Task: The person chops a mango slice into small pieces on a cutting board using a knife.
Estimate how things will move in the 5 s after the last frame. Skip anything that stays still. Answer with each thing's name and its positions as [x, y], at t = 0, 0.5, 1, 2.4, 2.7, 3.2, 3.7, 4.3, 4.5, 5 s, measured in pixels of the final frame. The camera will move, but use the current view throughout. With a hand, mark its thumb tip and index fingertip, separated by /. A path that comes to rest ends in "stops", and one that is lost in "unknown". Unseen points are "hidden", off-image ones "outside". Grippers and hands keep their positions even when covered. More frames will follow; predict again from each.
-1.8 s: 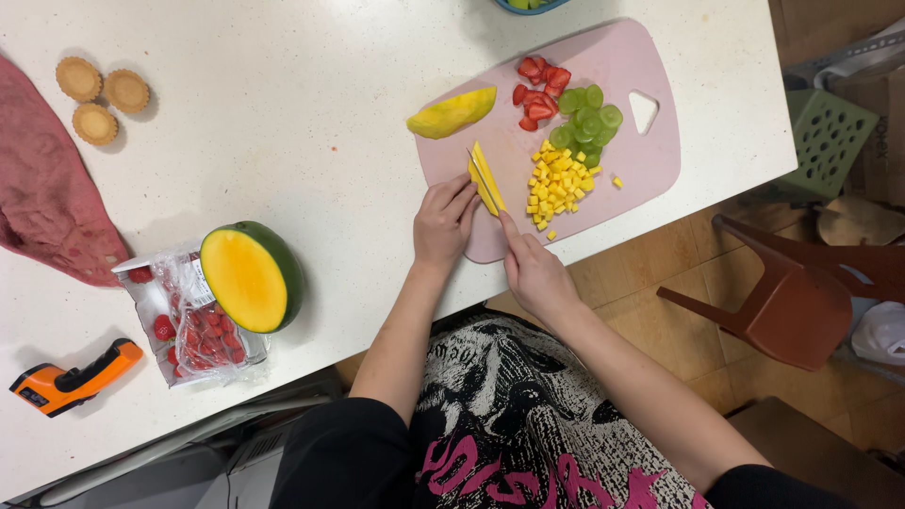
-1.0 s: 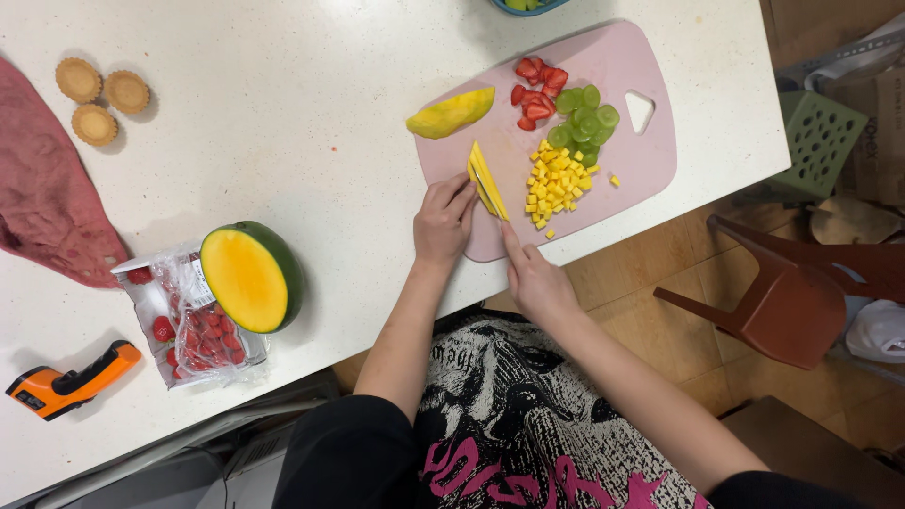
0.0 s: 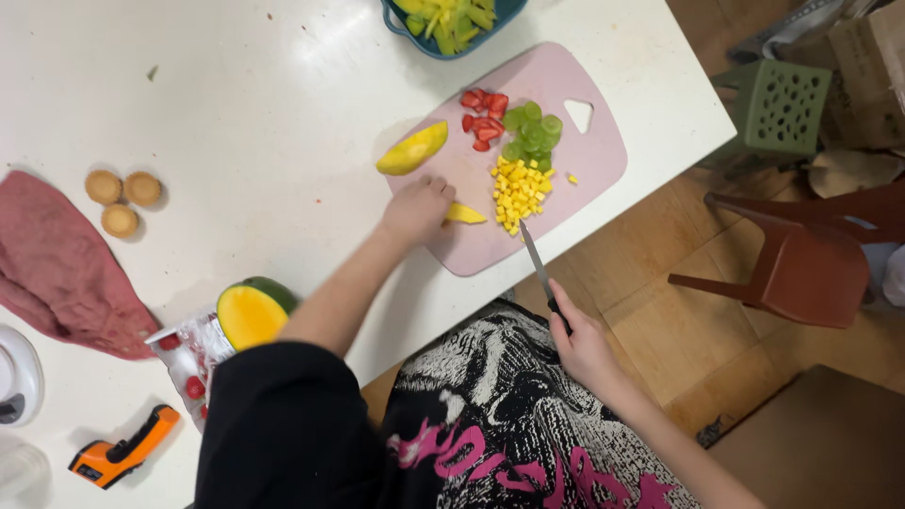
black-handled knife: [542, 273] [487, 231] [482, 227] [489, 236] [473, 232] [471, 233] [486, 240] [468, 236] [485, 241] [469, 239]
thin mango slice cut into strips: [462, 213] [455, 201] [454, 202] [451, 207] [444, 211] [444, 212] stops
left hand: [442, 225]/[447, 206] [451, 218]/[441, 195] [454, 220]/[448, 198] [455, 216]/[445, 201] [449, 226]/[438, 207] [446, 227]/[435, 208] [445, 225]/[434, 209] [440, 230]/[429, 215] stops
right hand: [554, 320]/[554, 281] [495, 270]/[494, 234] [494, 269]/[490, 232] [500, 276]/[495, 241] [492, 273]/[483, 239] [491, 273]/[483, 238] [497, 275]/[491, 243] [490, 273]/[478, 242] [498, 278]/[490, 246] [488, 277]/[477, 243]

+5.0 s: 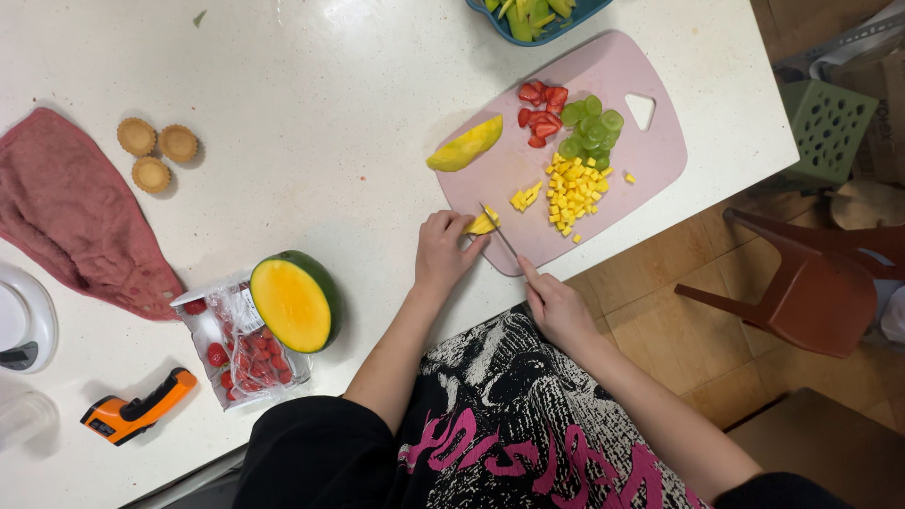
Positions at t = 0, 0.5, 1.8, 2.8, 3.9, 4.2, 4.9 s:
black-handled knife: [512, 250] [520, 250] [517, 251] [524, 250] [509, 244] [509, 244] [596, 234]
thin mango slice cut into strips: [481, 223] [489, 221] [483, 218] [480, 221] [490, 219] [491, 218] [525, 200]
left hand: [484, 240]/[471, 222] [483, 234]/[474, 225] [489, 228]/[476, 217] [477, 231]/[468, 225] [481, 227]/[477, 222] [481, 227]/[476, 222] [517, 232]/[516, 220]
right hand: [528, 290]/[520, 256] [535, 291]/[530, 257] [537, 294]/[527, 260] [538, 284]/[530, 254] [525, 283]/[517, 248] [528, 285]/[519, 252] [597, 277]/[605, 240]

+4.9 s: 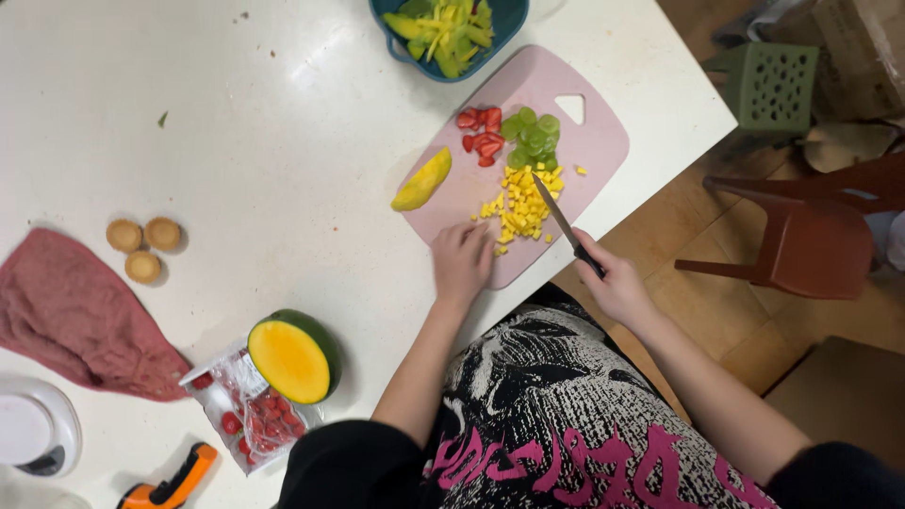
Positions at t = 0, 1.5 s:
black-handled knife: [566, 228] [592, 165]
large peeled mango wedge: [423, 180] [430, 244]
left hand: [490, 241]/[487, 230] [436, 254]/[416, 244]
right hand: [577, 267]/[576, 231] [610, 197]/[602, 157]

